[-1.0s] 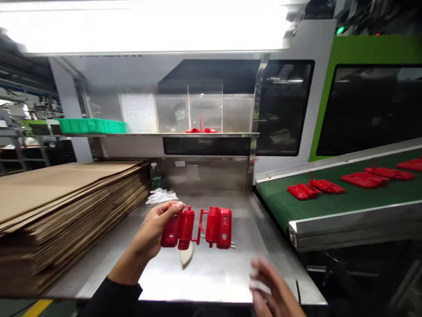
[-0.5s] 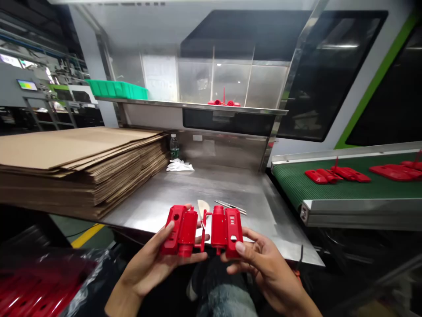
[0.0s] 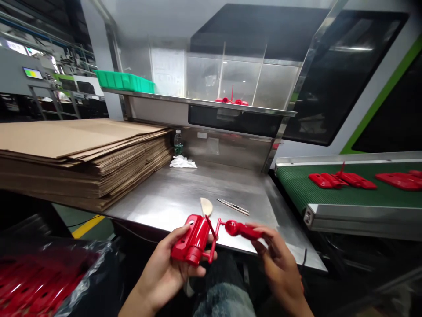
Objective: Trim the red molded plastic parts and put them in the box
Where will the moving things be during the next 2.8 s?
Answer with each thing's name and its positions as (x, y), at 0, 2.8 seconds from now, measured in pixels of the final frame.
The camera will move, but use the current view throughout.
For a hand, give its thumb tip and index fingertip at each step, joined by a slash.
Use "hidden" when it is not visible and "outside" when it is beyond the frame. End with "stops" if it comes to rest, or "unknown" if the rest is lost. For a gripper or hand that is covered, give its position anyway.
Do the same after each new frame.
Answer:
slim metal trimming tool: (233, 207) (223, 195)
right hand: (255, 246)/(252, 234) (223, 197)/(224, 197)

